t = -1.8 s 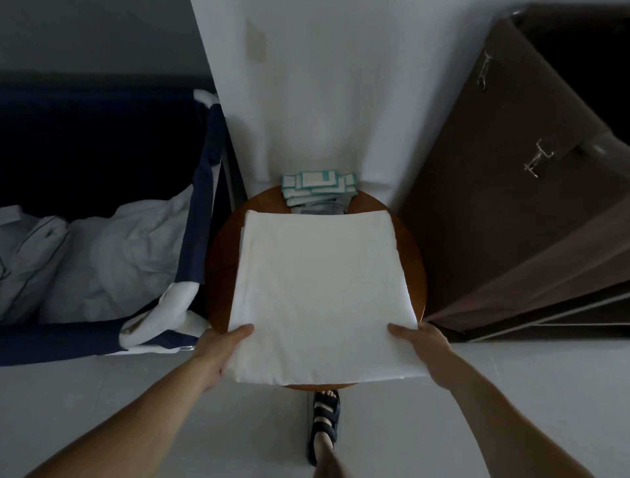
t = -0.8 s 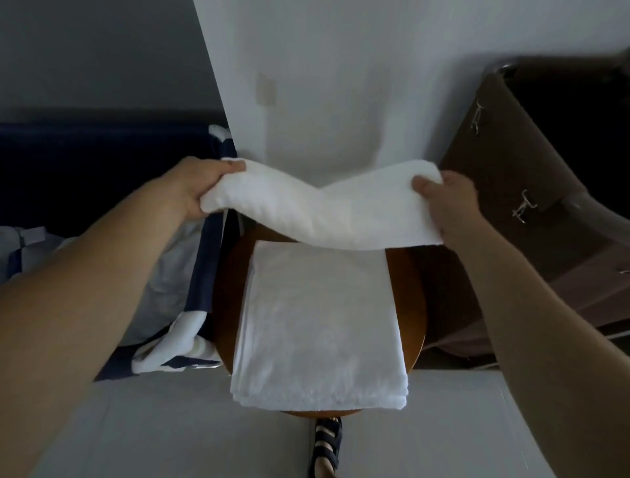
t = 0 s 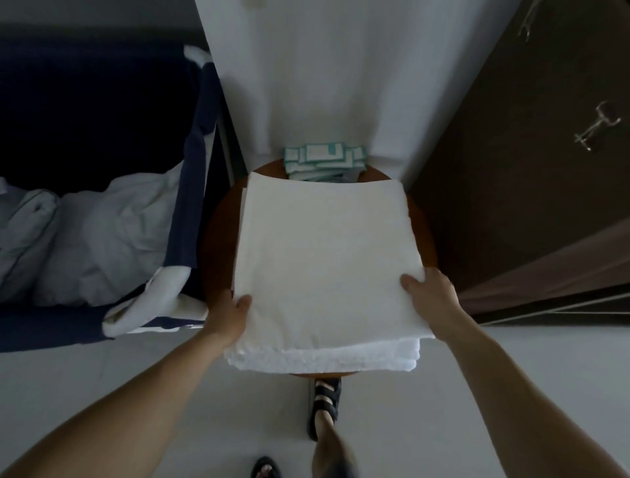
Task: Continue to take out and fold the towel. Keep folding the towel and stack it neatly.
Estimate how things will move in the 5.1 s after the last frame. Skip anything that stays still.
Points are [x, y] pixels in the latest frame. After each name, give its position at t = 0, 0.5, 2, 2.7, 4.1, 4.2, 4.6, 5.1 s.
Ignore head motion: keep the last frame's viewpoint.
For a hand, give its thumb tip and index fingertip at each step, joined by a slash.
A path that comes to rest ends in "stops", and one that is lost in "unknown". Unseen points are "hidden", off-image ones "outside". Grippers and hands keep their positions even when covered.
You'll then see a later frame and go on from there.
white towel: [130, 232] [130, 232] [130, 232] [130, 232] [40, 113] [40, 103] outside outside
left hand: [247, 294]/[236, 294] [242, 294]/[232, 298] [179, 170]/[157, 142] [95, 200]/[94, 189] [68, 140]/[47, 113] [57, 111]/[44, 96] outside unknown
right hand: [405, 275]/[414, 276] [402, 297]/[413, 300] [222, 178]/[230, 142] [132, 225]/[134, 180] outside/[57, 78] outside/[43, 31] outside unknown

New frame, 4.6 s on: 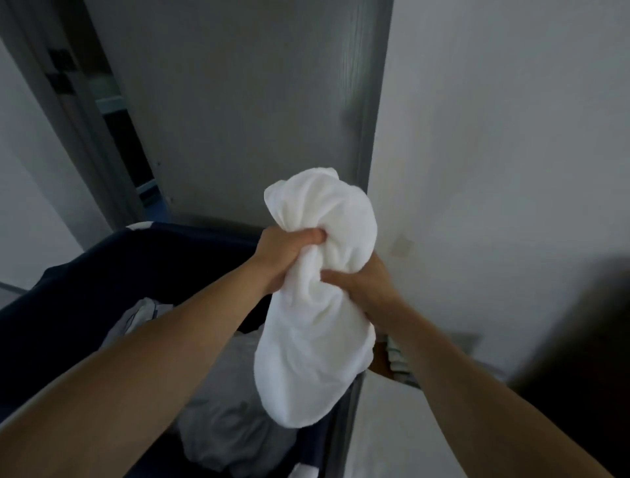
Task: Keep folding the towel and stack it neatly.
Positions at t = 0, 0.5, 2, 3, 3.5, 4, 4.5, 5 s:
white towel: [315, 301] [462, 271] outside outside outside outside outside outside
left hand: [325, 236]/[313, 227] [510, 131]/[474, 128] [491, 374]/[463, 346] [614, 432]/[580, 401] [584, 393]/[593, 398] [545, 382]/[552, 397] outside/[595, 344] outside
right hand: [315, 274]/[341, 238] [498, 202]/[537, 152] [613, 412]/outside [623, 396]/[626, 388] [606, 403]/[602, 380] outside outside outside

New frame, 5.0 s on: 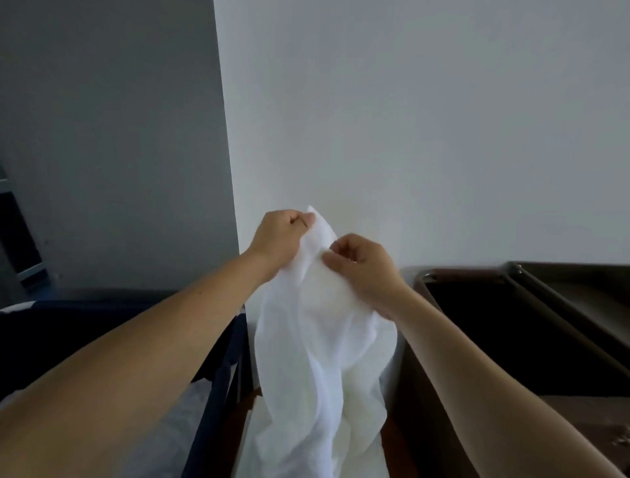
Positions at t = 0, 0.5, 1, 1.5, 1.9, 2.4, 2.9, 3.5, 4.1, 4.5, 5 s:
white towel: [320, 350] [331, 385] [331, 389] [325, 362] [315, 358] [319, 348] [327, 348] [321, 344] [318, 347] [309, 393] [303, 401]
left hand: [309, 216]/[299, 239] [321, 268]/[340, 274] [326, 279]/[332, 291] [307, 294]/[308, 281] [310, 279]/[309, 254] [292, 320]/[296, 329] [294, 344]/[296, 354] [257, 327]/[264, 333] [257, 291]/[263, 300] [322, 273]/[322, 284] [312, 292]/[309, 297]
right hand: [324, 248]/[331, 251] [326, 263]/[333, 266] [325, 275]/[321, 268] [350, 210]/[354, 214] [331, 201]/[332, 204] [348, 185]/[351, 191] [372, 172]/[373, 179] [408, 179]/[410, 183] [408, 198]/[415, 196] [320, 285]/[325, 288] [311, 307]/[318, 309]

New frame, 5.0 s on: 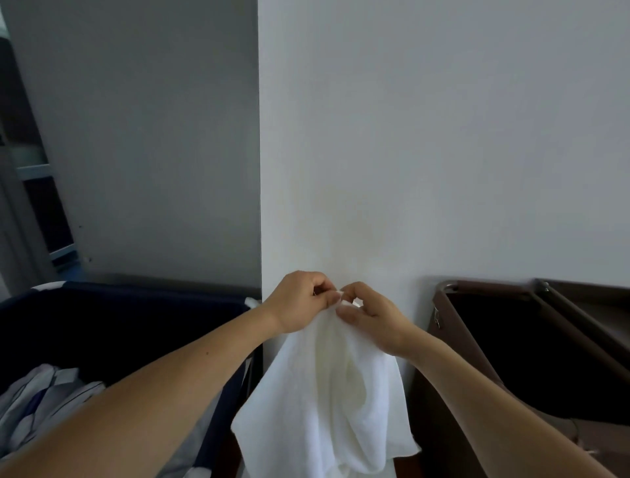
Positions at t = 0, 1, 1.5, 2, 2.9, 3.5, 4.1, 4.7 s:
white towel: [325, 399] [344, 363] [348, 365] [354, 359] [344, 349] [339, 352] [340, 415] [348, 413]
left hand: [339, 293]/[336, 297] [305, 326]/[308, 301] [306, 332]/[318, 323] [287, 346]/[294, 337] [236, 276]/[233, 268] [227, 267]/[237, 276] [335, 306]/[343, 314] [352, 317]/[339, 313]
right hand: [337, 307]/[344, 309] [403, 213]/[413, 219] [400, 220]/[411, 227] [409, 223]/[418, 229] [437, 228]/[446, 236] [429, 239]/[438, 249] [348, 305]/[352, 317] [357, 314]/[339, 321]

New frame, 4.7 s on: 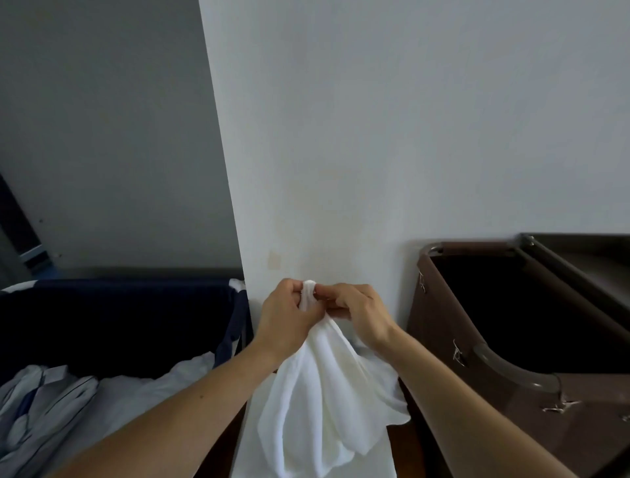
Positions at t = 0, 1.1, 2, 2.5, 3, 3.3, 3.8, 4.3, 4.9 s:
white towel: [325, 394] [307, 271] [293, 304] [283, 256] [269, 265] [271, 272] [260, 278] [288, 288] [304, 210]
left hand: [325, 294]/[312, 291] [278, 100]/[282, 99] [217, 175]/[224, 178] [145, 111]/[150, 113] [126, 107]/[132, 115] [134, 113]/[137, 121] [94, 93]/[94, 97] [166, 135]/[173, 139] [147, 52]/[152, 55]
right hand: [329, 291]/[312, 299] [351, 257]/[354, 227] [399, 275]/[419, 272] [395, 146]/[404, 140] [407, 119]/[412, 121] [407, 109]/[411, 116] [425, 36]/[419, 50] [429, 118]/[426, 131] [468, 41]/[465, 57]

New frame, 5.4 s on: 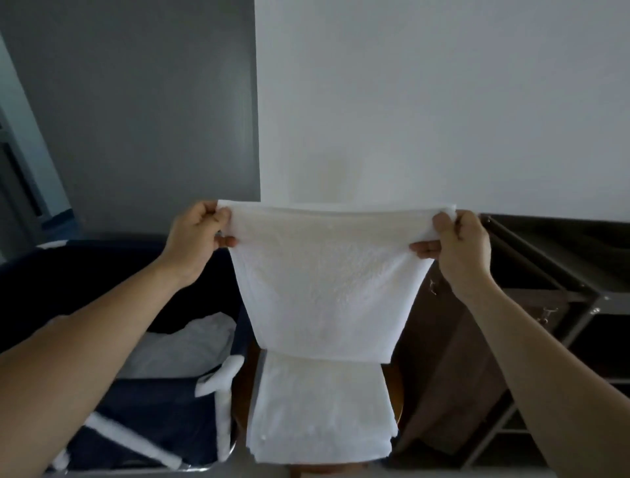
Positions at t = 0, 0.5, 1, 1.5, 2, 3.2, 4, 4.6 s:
white towel: [327, 281] [323, 383] [325, 389] [328, 354] [329, 373] [328, 376] [329, 366] [333, 275]
left hand: [224, 211]/[231, 212] [237, 320]/[243, 323] [279, 327]/[275, 331] [288, 299]/[287, 302] [287, 330]/[274, 324] [271, 395]/[252, 400] [283, 383]/[273, 389] [286, 259]/[284, 262]
right hand: [441, 215]/[438, 221] [419, 327]/[422, 341] [378, 344]/[379, 353] [383, 319]/[383, 324] [378, 347]/[383, 351] [374, 409]/[391, 425] [378, 383]/[387, 392] [381, 255]/[389, 258]

